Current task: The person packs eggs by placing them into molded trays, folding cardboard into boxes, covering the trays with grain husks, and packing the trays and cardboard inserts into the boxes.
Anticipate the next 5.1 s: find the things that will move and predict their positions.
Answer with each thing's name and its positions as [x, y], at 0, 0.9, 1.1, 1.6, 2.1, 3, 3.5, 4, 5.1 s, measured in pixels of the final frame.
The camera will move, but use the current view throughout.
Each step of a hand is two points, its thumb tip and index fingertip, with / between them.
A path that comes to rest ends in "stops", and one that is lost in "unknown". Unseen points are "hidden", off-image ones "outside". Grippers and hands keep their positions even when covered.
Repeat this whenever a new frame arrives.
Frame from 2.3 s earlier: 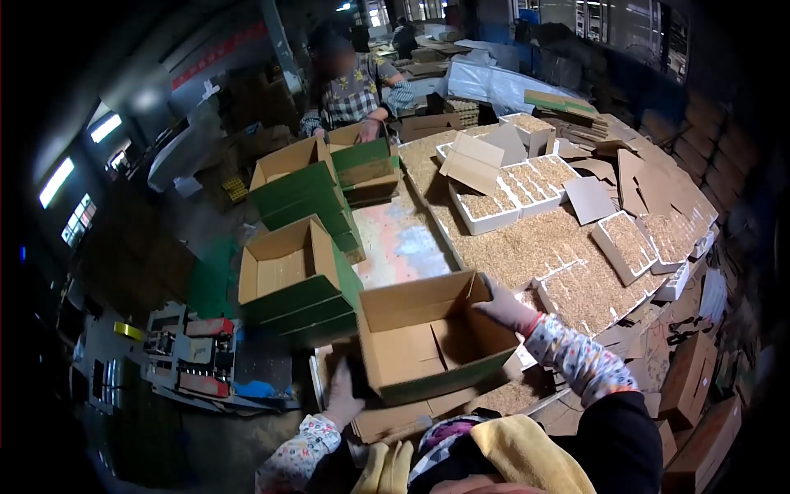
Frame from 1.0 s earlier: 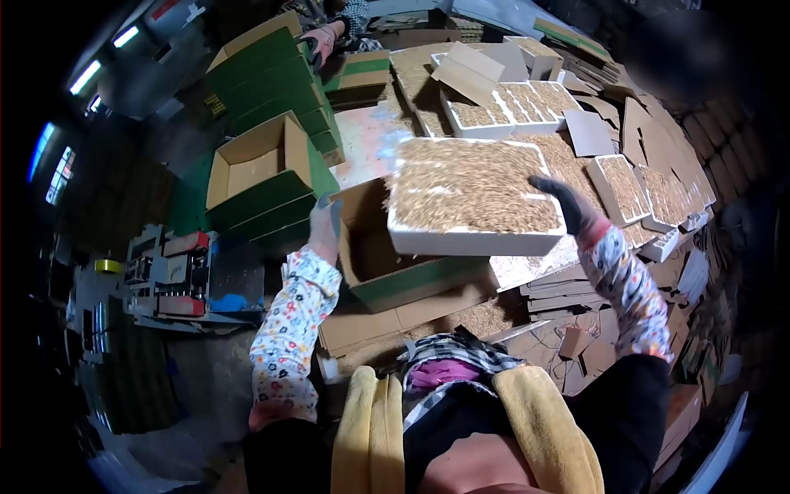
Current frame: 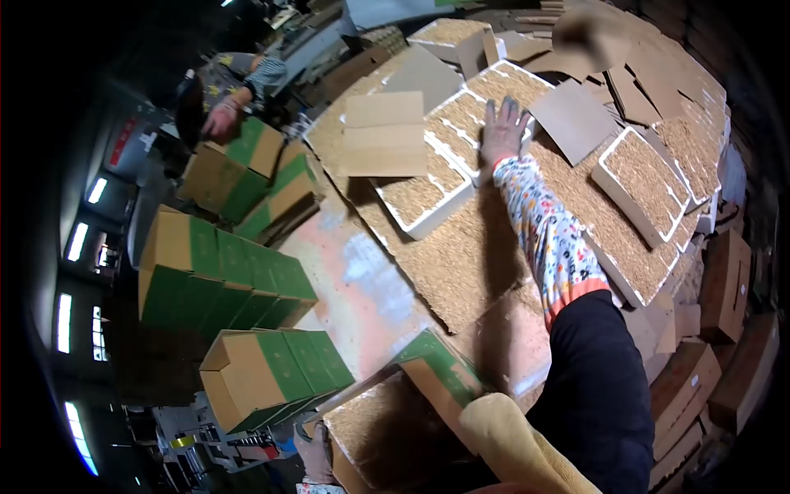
green and brown cardboard box: [395, 426] [418, 487] [399, 472] [378, 476] [369, 434] [217, 375] stops
green and brown cardboard box: hidden hidden hidden hidden [339, 466] [382, 439] [345, 472] [372, 447] [386, 427]
cardboard insert sheet: [573, 120] [339, 398] [390, 401] [395, 419] [441, 342] hidden hidden hidden hidden
left hand: [319, 424]/[312, 416] [293, 473]/[260, 450] [380, 476]/[360, 447] [334, 458]/[321, 441] [334, 439]/[338, 431] [355, 476]/[336, 470] [278, 458]/[281, 454] [355, 480]/[317, 447] [312, 434]/[305, 425]
right hand: [486, 138]/[496, 105] [403, 426]/[404, 403] [420, 431]/[422, 420] [400, 445]/[375, 421] [422, 407]/[422, 386] [442, 411]/[459, 378] [400, 435]/[406, 416] [386, 408]/[385, 370] [482, 304]/[504, 306]

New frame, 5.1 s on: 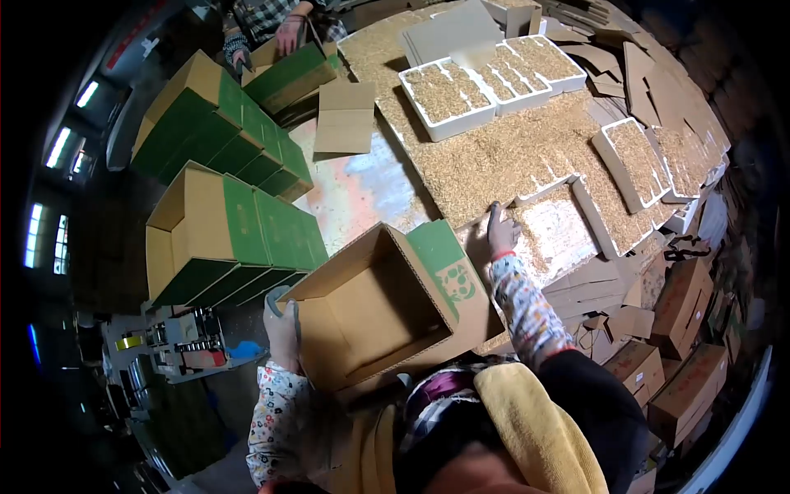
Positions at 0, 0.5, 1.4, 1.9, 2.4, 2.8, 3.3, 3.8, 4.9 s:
green and brown cardboard box: [370, 309] [367, 306] [433, 309] [416, 280] [416, 280] [416, 280] [414, 267] [409, 269] [397, 267]
white foam egg tray with husks: [469, 185] [460, 175] [381, 274] [409, 272] [430, 278] [423, 279] [423, 279] [423, 279] hidden
cardboard insert sheet: hidden hidden hidden hidden [606, 291] [591, 287] [574, 297] [519, 153] [386, 287]
left hand: [293, 301]/[287, 290] [292, 295]/[286, 285] [306, 251]/[317, 241] [437, 297]/[392, 245] [445, 263]/[442, 226] [529, 187]/[513, 137] [376, 327]/[362, 306] [380, 330]/[365, 307] [364, 299]/[343, 287]
right hand: [485, 204]/[500, 218] [485, 196]/[497, 184] [434, 232]/[425, 231] [447, 253]/[447, 241] [596, 284]/[594, 266] [607, 272]/[605, 267] [583, 298]/[584, 296] [543, 151]/[556, 147] [435, 265]/[433, 251]

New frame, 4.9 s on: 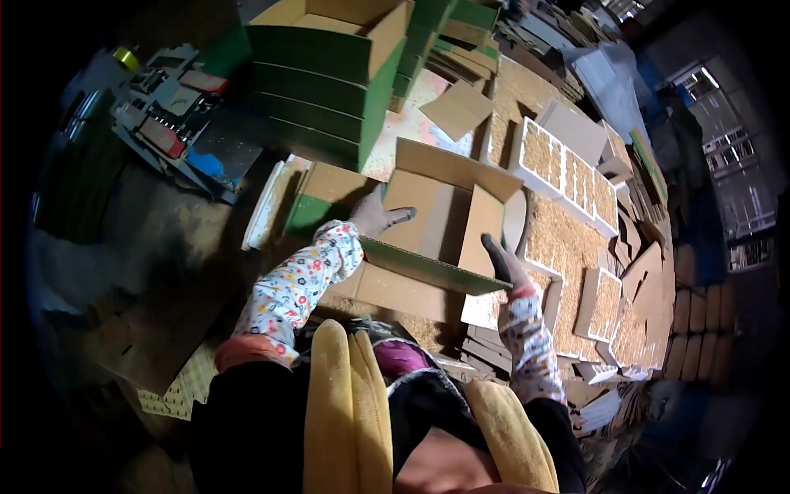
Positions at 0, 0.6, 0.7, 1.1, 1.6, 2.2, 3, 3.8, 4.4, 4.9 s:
green and brown cardboard box: [327, 35] [333, 66] [329, 57] [326, 60] stops
green and brown cardboard box: [444, 216] outside [334, 3] stops
green and brown cardboard box: [339, 210] [339, 210] [339, 210] [373, 236] [479, 222] [436, 214] [437, 245] [433, 239] [437, 243] [433, 249]
left hand: [413, 211]/[394, 190] [254, 53]/[255, 49] [256, 62]/[253, 58] [311, 258]/[283, 224] [407, 196]/[383, 193] [407, 184]/[406, 165] [406, 235]/[389, 192] [410, 200]/[409, 200] [399, 188]/[388, 153] [402, 186]/[399, 174]
right hand: [485, 236]/[480, 229] [434, 13]/[425, 21] [399, 23]/[397, 31] [458, 296]/[475, 294] [547, 203]/[542, 202] [508, 189]/[522, 166] [452, 246]/[482, 188] [472, 233]/[491, 200] [495, 233]/[502, 225] [546, 249]/[546, 273]

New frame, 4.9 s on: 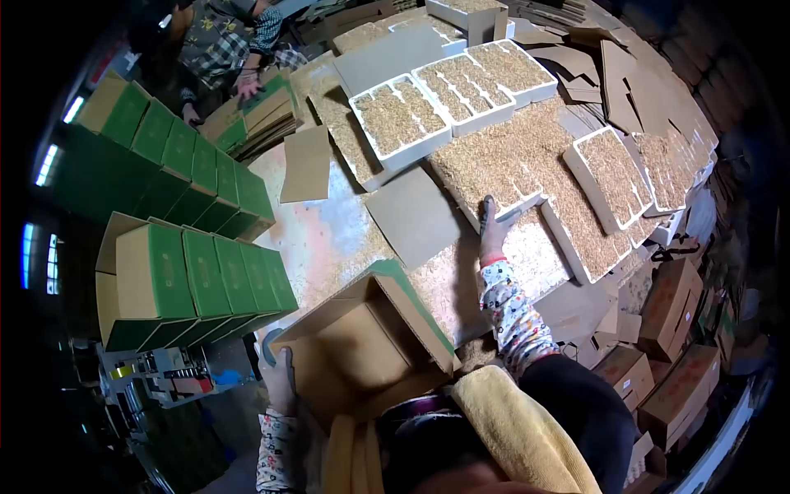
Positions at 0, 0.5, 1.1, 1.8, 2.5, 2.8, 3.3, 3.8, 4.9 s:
green and brown cardboard box: [146, 282] [146, 282] [146, 282] [146, 282] [146, 282] [146, 282] [146, 282] [152, 286] [165, 298]
green and brown cardboard box: [364, 348] [364, 338] [384, 366] [358, 337] [362, 330] [362, 330] [332, 328] [86, 265] [108, 293]
green and brown cardboard box: hidden hidden hidden hidden hidden hidden [330, 384] [330, 384] [350, 354]
white foam egg tray with husks: [488, 175] [473, 206] [335, 332] [363, 362] [363, 362] [363, 362] [290, 356] hidden hidden
cardboard insert sheet: [413, 216] [413, 216] [412, 217] [409, 218] [332, 347] [341, 359] [330, 338] hidden hidden
left hand: [285, 349]/[279, 335] [277, 340]/[276, 330] [277, 314]/[279, 305] [296, 328]/[273, 312] [358, 397]/[340, 355] [279, 358]/[271, 340] [269, 339]/[279, 331] [122, 343]/[121, 337] [284, 396]/[275, 395]
right hand: [489, 199]/[520, 211] [533, 241]/[506, 241] [355, 377]/[363, 317] [438, 228]/[453, 206] [381, 381]/[355, 341] [393, 289]/[371, 266] [387, 309]/[388, 273] [104, 237]/[114, 212] [378, 270]/[409, 233]

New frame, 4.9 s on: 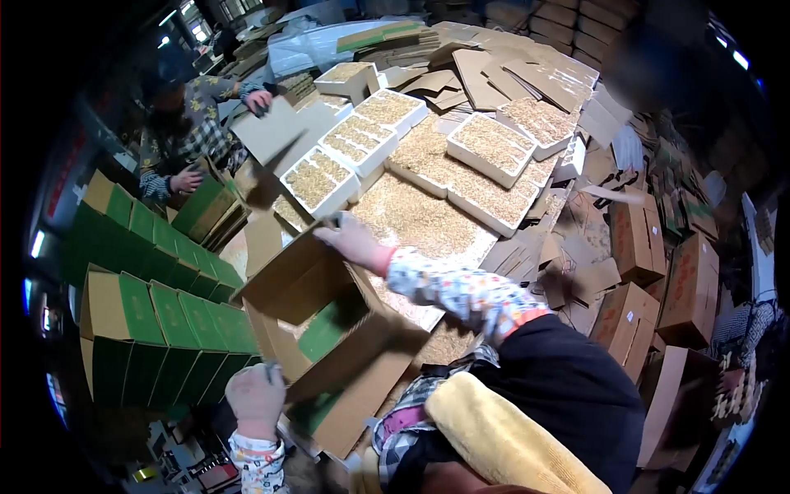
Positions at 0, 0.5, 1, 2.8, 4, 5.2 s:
green and brown cardboard box: [315, 315] [328, 344] [309, 319] [315, 386] [321, 307] [229, 234]
white foam egg tray with husks: [426, 154] [426, 154] [426, 154] [314, 312] [321, 312] hidden
left hand: [273, 367]/[268, 375] [285, 368]/[261, 360] [312, 403]/[296, 385] [270, 330]/[268, 321] [252, 315]/[245, 318] [162, 355]/[146, 350]
right hand: [312, 238]/[331, 222] [287, 295]/[291, 278] [384, 230]/[359, 253] [335, 301]/[341, 264] [369, 202]/[363, 204] [302, 199]/[293, 200]

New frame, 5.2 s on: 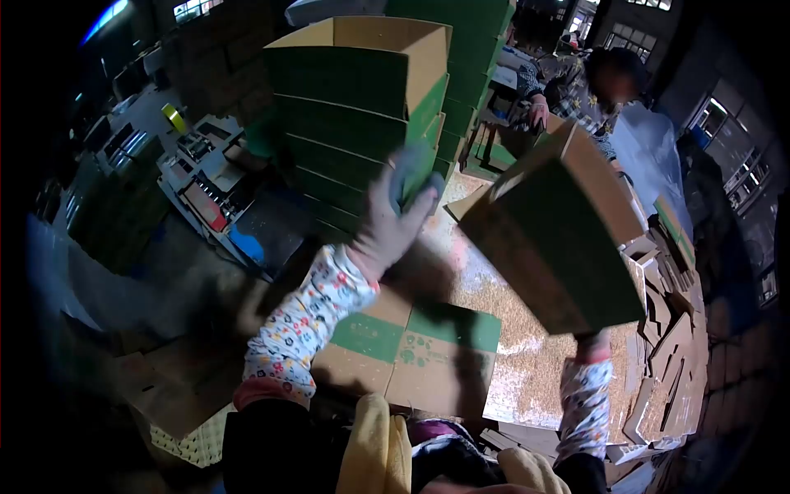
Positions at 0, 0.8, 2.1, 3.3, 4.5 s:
green and brown cardboard box: [555, 228] hidden [359, 28] stops
green and brown cardboard box: [405, 352] [404, 350] [642, 400] [619, 397] [600, 392]
stack of flattened cartons: [405, 359] [397, 353] [583, 436] stops
left hand: [434, 190]/[418, 153] [314, 295]/[327, 302] [585, 376]/[579, 352] [594, 365]/[571, 360] [564, 383]/[560, 363]
right hand: [601, 296]/[589, 279] [480, 363]/[498, 357] [662, 394]/[658, 390] [630, 363]/[637, 349] [648, 385]/[619, 377]

